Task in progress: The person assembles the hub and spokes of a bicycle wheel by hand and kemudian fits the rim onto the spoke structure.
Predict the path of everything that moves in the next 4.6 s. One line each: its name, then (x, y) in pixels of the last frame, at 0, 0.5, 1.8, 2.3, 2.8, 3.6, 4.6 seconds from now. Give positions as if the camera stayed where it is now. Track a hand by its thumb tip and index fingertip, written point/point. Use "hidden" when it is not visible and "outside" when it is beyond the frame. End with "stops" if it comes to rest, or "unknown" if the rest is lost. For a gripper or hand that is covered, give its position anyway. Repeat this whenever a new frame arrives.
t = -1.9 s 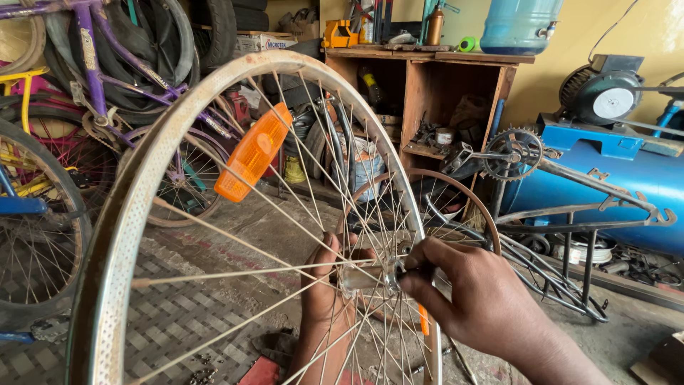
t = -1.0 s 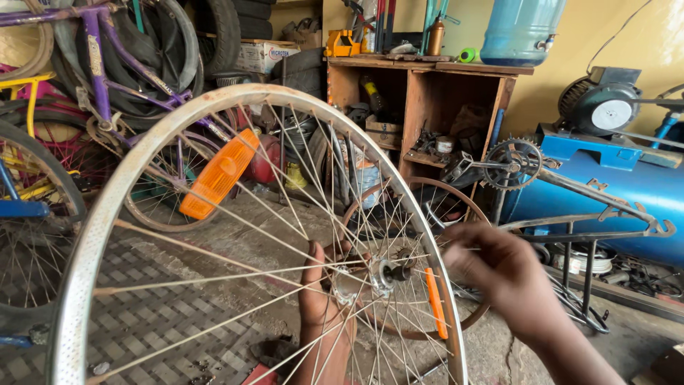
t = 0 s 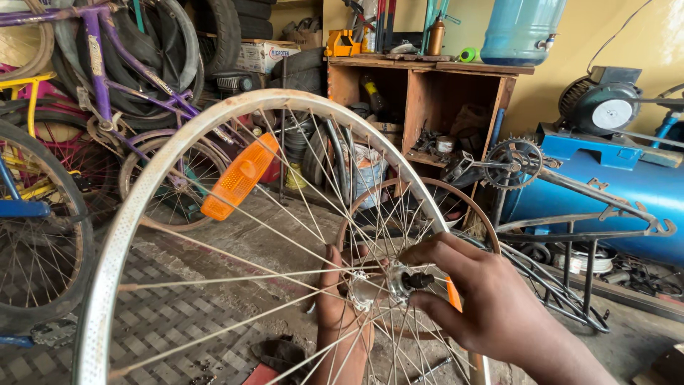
right hand: (401, 299)/(405, 260) (402, 295)/(420, 285) (411, 288)/(426, 276) (408, 290)/(422, 281) (408, 296)/(420, 285) (408, 292)/(419, 277) (409, 291)/(417, 274)

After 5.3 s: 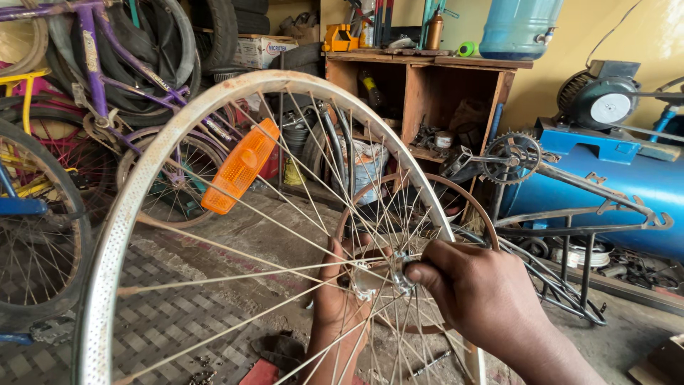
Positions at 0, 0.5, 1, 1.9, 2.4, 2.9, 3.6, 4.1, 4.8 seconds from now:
silver spoked bicycle wheel with orange reflectors: (374, 277) (382, 277) (386, 281) (400, 294) (399, 295) (400, 295) (399, 295) (398, 296) (405, 295)
left hand: (327, 241)/(358, 235) (350, 240)/(372, 252) (356, 253)/(379, 253) (373, 267)/(391, 262) (373, 268)/(391, 262) (375, 267)/(394, 263) (372, 272)/(390, 264) (372, 270)/(391, 264) (377, 265)/(396, 266)
right hand: (409, 272)/(430, 268) (415, 265)/(420, 255) (418, 272)/(419, 246) (423, 288)/(434, 267) (428, 291)/(435, 268) (428, 291)/(427, 271) (429, 290)/(426, 270) (427, 290)/(421, 269) (434, 291)/(431, 256)

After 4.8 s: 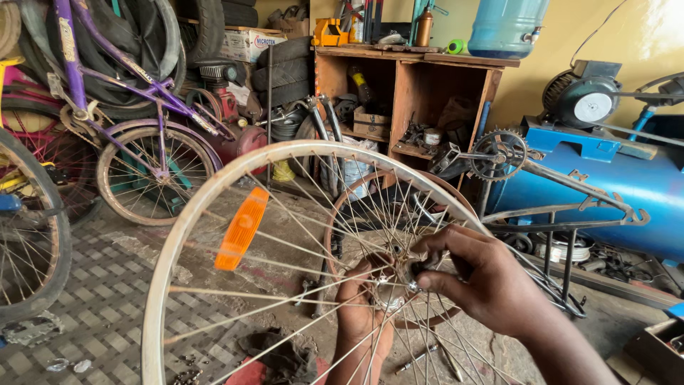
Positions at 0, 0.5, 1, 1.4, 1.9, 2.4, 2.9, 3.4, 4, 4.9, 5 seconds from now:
silver spoked bicycle wheel with orange reflectors: (393, 291) (377, 284) (391, 265) (394, 271) (409, 278) (390, 286) (425, 295) (437, 300) (445, 308) (421, 303) (416, 298)
left hand: (365, 262)/(384, 262) (369, 258)/(367, 259) (354, 258)/(363, 284) (362, 278)/(361, 278) (366, 285)/(369, 272) (370, 303)/(364, 280) (418, 308)/(411, 317) (423, 330)/(404, 316) (439, 330)/(425, 330) (398, 289)/(412, 296) (399, 290)/(410, 297)
right hand: (421, 286)/(419, 252) (424, 282)/(435, 285) (424, 265)/(416, 263) (455, 262)/(434, 266) (436, 274)/(432, 273) (426, 266)/(421, 265) (445, 270)/(441, 270) (471, 273)/(466, 276) (471, 299)/(454, 269) (447, 294)/(436, 278) (445, 296)/(436, 279)

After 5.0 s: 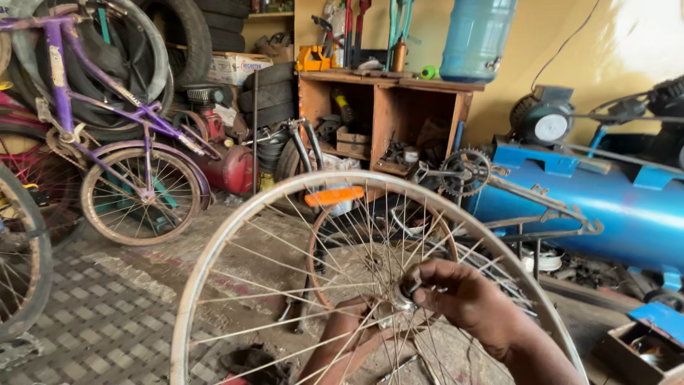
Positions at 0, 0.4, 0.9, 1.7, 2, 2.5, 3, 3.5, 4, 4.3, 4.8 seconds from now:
silver spoked bicycle wheel with orange reflectors: (391, 307) (383, 301) (384, 300) (390, 301) (394, 305) (401, 301) (403, 297) (399, 297) (400, 296) (399, 295) (394, 296)
small metal axle nut: hidden hidden hidden hidden hidden (458, 241) (436, 262) (432, 269) (427, 269) (430, 270) (421, 270)
left hand: (376, 301)/(387, 307) (380, 323)/(378, 305) (387, 315)/(385, 314) (392, 333)/(390, 298) (379, 344)/(383, 309) (401, 327)/(401, 301) (399, 303)/(399, 307) (396, 305)/(394, 302) (395, 303)/(393, 296) (391, 306)/(383, 296) (391, 306)/(390, 310)
right hand: (414, 302)/(406, 287) (404, 297)/(396, 284) (406, 293)/(398, 280) (515, 238)/(505, 238) (532, 263)/(519, 251) (465, 243)/(459, 231) (445, 266)/(433, 254) (442, 278)/(430, 264) (429, 279)/(422, 247) (472, 260)/(440, 247) (427, 276)/(429, 246)

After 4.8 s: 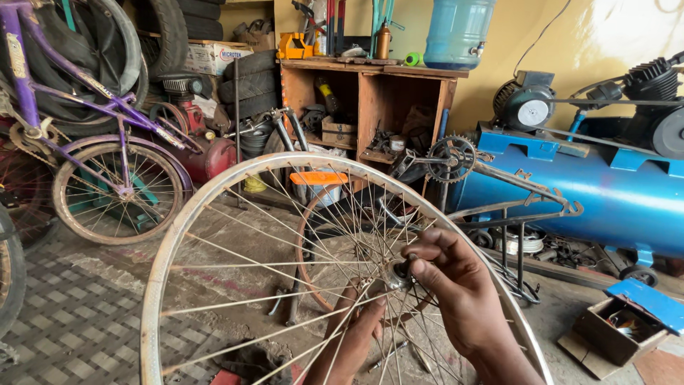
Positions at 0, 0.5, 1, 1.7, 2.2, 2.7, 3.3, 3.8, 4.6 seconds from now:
silver spoked bicycle wheel with orange reflectors: (385, 286) (380, 287) (380, 288) (383, 287) (393, 285) (391, 284) (380, 282) (434, 282) (423, 282)
small metal axle nut: (411, 258) (410, 258) (408, 259) (409, 260) (426, 259) (422, 258) (410, 258) (469, 261) (450, 260)
left hand: (382, 295)/(381, 299) (379, 295)/(382, 297) (378, 300)/(382, 299) (374, 300)/(372, 284) (395, 293)/(395, 294) (389, 292)/(390, 291) (367, 297)/(370, 285) (422, 297)/(427, 290) (418, 293)/(415, 292)
right hand: (417, 264)/(418, 233) (404, 269)/(405, 264) (424, 260)/(414, 243) (411, 273)/(404, 244) (421, 268)/(422, 250) (415, 268)/(417, 254) (405, 267)/(411, 257) (470, 271)/(463, 255) (447, 271)/(446, 246)

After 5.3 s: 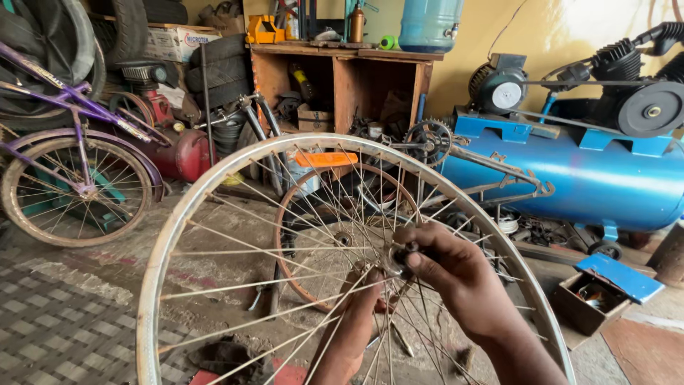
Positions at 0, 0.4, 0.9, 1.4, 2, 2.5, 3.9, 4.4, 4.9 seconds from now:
right hand: (404, 261)/(404, 238) (402, 257)/(411, 246) (421, 261)/(422, 220) (414, 258)/(418, 220) (421, 257)/(423, 239) (425, 257)/(423, 236) (412, 260)/(415, 235) (401, 257)/(405, 236) (396, 259)/(409, 246)

